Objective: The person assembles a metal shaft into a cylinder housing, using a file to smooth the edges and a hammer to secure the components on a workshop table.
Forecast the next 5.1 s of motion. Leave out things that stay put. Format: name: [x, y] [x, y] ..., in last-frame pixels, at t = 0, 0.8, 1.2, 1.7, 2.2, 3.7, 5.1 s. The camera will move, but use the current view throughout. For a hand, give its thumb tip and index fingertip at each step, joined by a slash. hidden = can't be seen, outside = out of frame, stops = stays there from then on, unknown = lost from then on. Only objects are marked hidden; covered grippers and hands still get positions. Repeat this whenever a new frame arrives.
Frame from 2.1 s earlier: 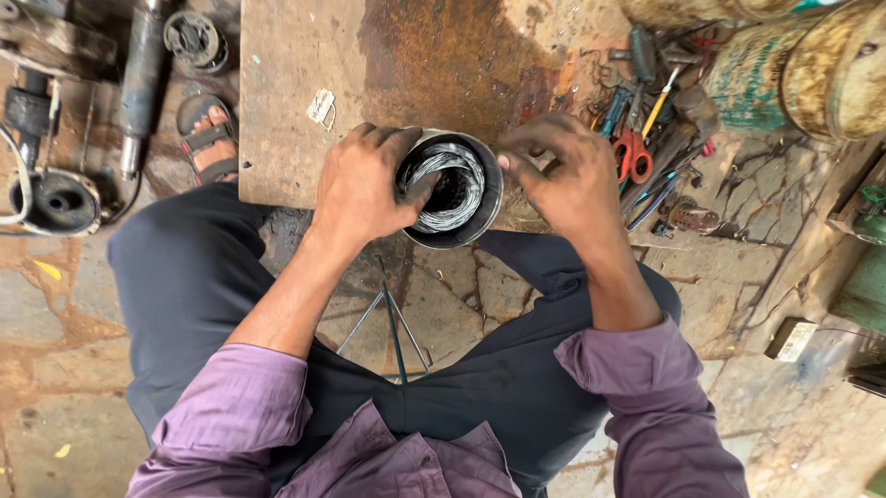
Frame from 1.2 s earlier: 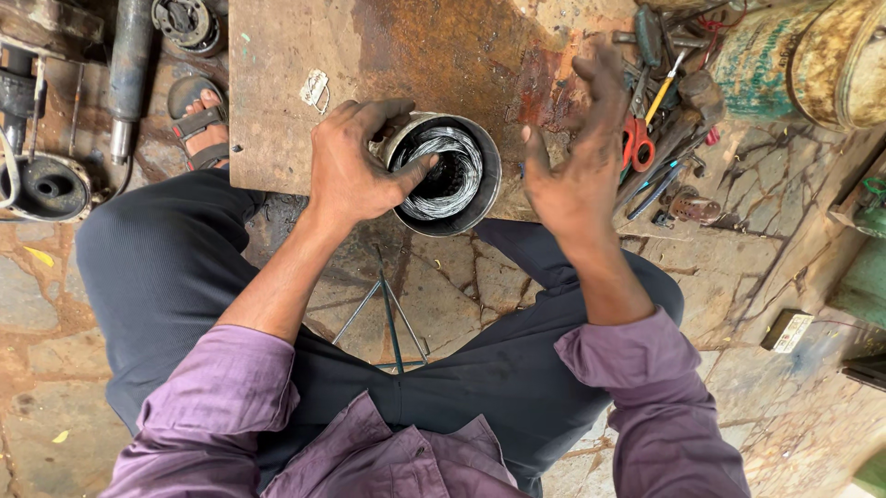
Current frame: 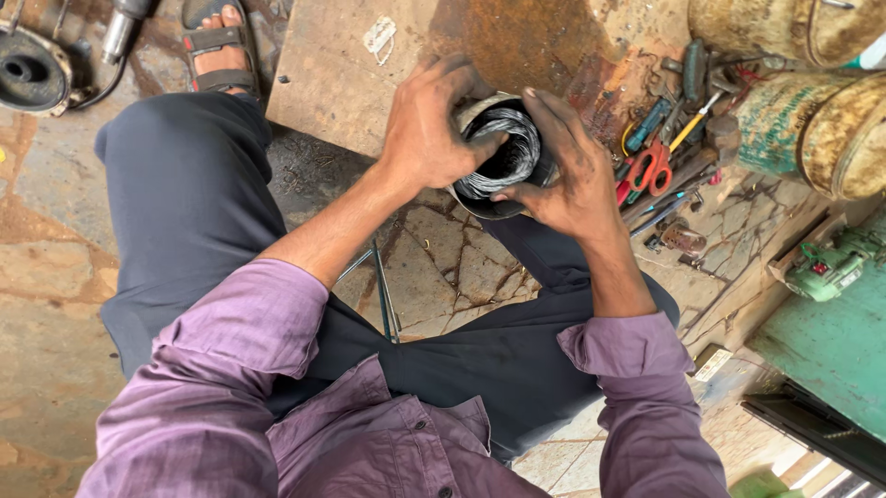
left hand: [490, 140]/[477, 103] [481, 206]/[477, 71] [479, 194]/[478, 84] [483, 176]/[483, 82] [483, 188]/[477, 75] [500, 227]/[485, 135] [493, 203]/[477, 154]
right hand: [491, 208]/[527, 98] [504, 200]/[526, 91] [501, 193]/[526, 97] [508, 189]/[525, 88] [523, 170]/[551, 72] [555, 152]/[512, 123] [605, 154]/[570, 104]

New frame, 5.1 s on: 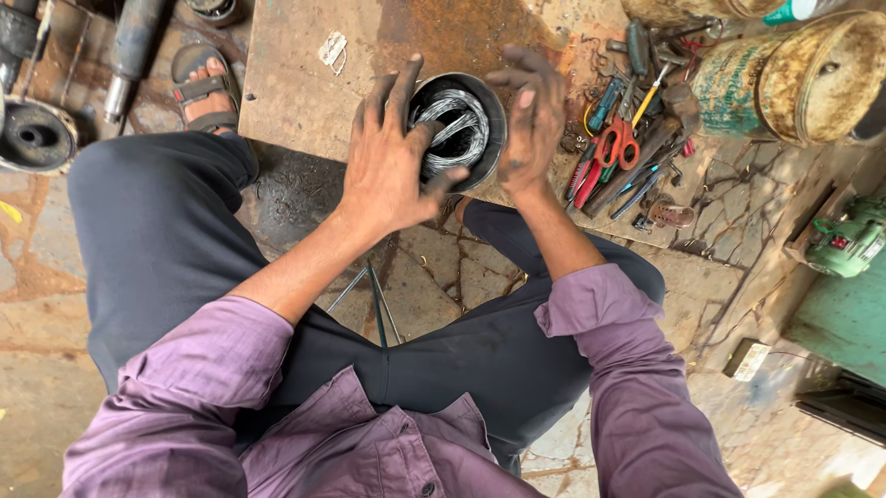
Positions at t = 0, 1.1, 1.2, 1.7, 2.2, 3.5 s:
metal cylinder housing with wire windings: [453, 133] [446, 129] [442, 129] [444, 128] [450, 132] outside
left hand: [452, 174]/[428, 130] [423, 105]/[415, 110] [402, 84]/[405, 107] [282, 15]/[336, 41] [195, 6]/[272, 38] outside
right hand: [534, 98]/[503, 68] [454, 137]/[466, 62] [451, 130]/[467, 57] [460, 156]/[487, 100] [418, 183]/[450, 150] outside

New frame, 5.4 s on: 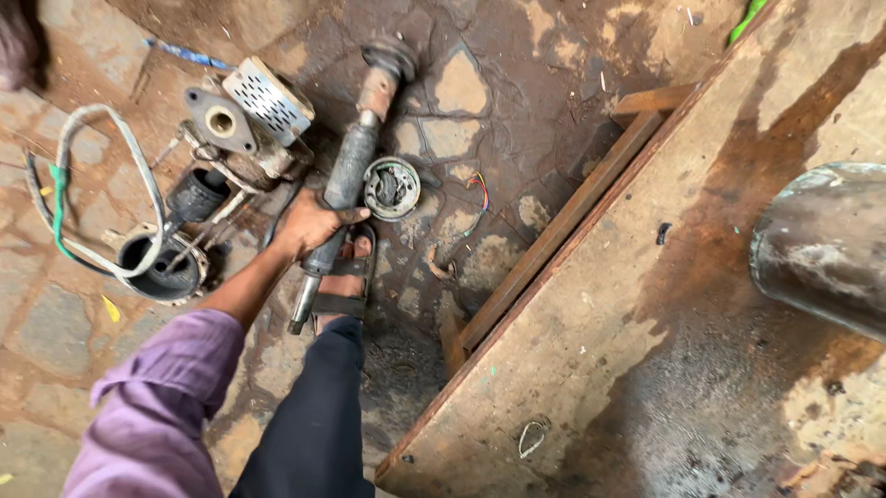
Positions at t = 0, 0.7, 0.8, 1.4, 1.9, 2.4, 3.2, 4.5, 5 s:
metal rotor shaft with studded flange: [346, 180] outside outside outside outside outside outside outside outside
wooden mallet: [833, 463] [833, 463] [833, 463] [833, 463] [833, 463] [833, 463] [833, 463] [833, 463] [811, 395]
left hand: [359, 215]/[333, 198] outside/[355, 489] outside outside outside outside outside [616, 466]/[601, 414] outside
right hand: outside/[637, 460] outside outside outside outside outside outside outside [805, 369]/[784, 378]

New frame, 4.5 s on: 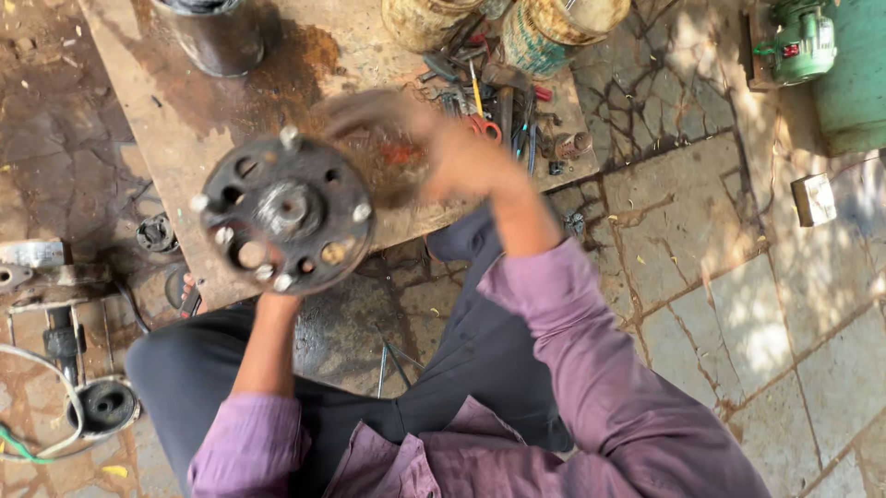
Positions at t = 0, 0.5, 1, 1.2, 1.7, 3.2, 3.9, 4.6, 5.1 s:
metal rotor shaft with studded flange: [282, 221] [275, 304] [352, 228] [365, 246] [391, 258] [224, 295] [368, 235] [368, 241] [372, 229]
wooden mallet: [504, 100] [503, 111] [695, 39] [620, 117] [815, 38] [492, 76] [488, 104] stops
left hand: [349, 225]/[355, 220] [362, 228]/[328, 191] [396, 243]/[330, 187] [406, 255]/[352, 203] [423, 265]/[383, 207] [255, 300]/[252, 271] [367, 264]/[318, 195] [330, 246]/[328, 196] [347, 234]/[325, 196]
right hand: [391, 187]/[369, 123] [498, 105]/[510, 121] [638, 90]/[638, 74] [575, 210]/[591, 179] [695, 60]/[657, 102] [495, 102]/[508, 98] [359, 245]/[360, 229] [364, 249]/[358, 230] [364, 235]/[360, 212]

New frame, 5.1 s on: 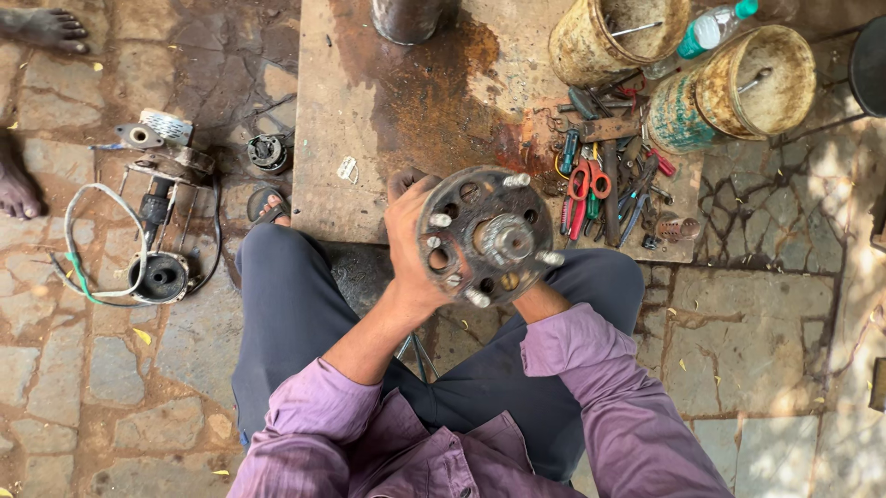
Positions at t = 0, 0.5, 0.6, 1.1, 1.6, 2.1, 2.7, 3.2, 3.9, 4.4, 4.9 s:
metal rotor shaft with studded flange: [479, 238] [476, 234] [470, 232] [455, 224] [455, 233] [440, 231] [433, 231] [448, 230] [437, 151] [458, 145] [530, 144]
left hand: [482, 241]/[467, 200] [480, 279]/[474, 186] [481, 277]/[474, 187] [483, 259]/[444, 178] [477, 266]/[452, 194] [450, 269]/[440, 185] [440, 278]/[409, 187] [465, 273]/[448, 198] [394, 252]/[364, 209] [423, 254]/[394, 240] [454, 253]/[432, 218]
right hand: [458, 239]/[456, 216] [452, 228]/[452, 202] [451, 227]/[451, 200] [438, 235]/[438, 209] [438, 233]/[440, 206] [423, 226]/[426, 196] [418, 227]/[421, 194] [424, 230]/[426, 195] [400, 210]/[413, 162] [418, 208]/[430, 171] [491, 161]/[513, 139]

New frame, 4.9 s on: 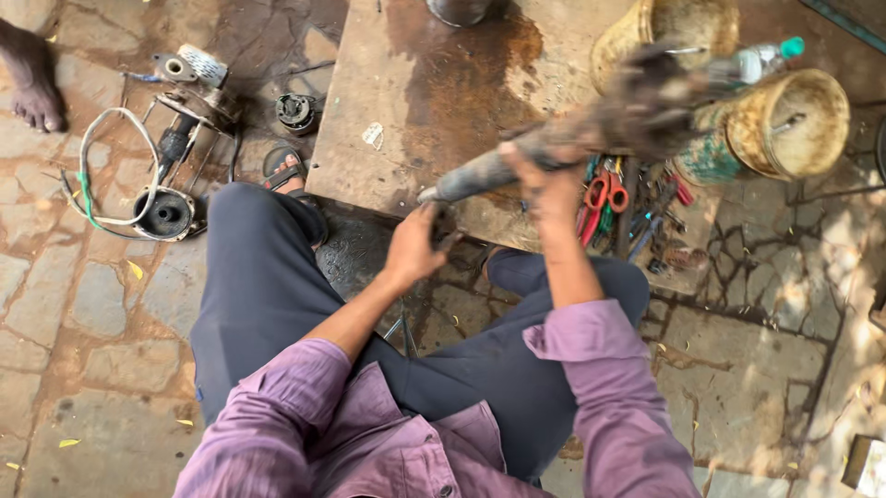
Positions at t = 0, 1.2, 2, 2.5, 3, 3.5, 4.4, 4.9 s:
metal rotor shaft with studded flange: [554, 145] [442, 147] [457, 103] [451, 113] [429, 125] [437, 133] [422, 160] [427, 145]
left hand: [455, 238]/[441, 199] [439, 131]/[434, 134] [433, 232]/[413, 176] [430, 235]/[408, 190] [430, 225]/[411, 214] [424, 205]/[405, 209] [434, 172]/[414, 136] [441, 188]/[431, 141]
right hand: [512, 153]/[538, 137] [466, 154]/[425, 172] [514, 206]/[568, 175] [524, 212]/[543, 201] [466, 242]/[480, 249] [434, 253]/[436, 251] [432, 257]/[435, 255] [444, 249]/[438, 258]

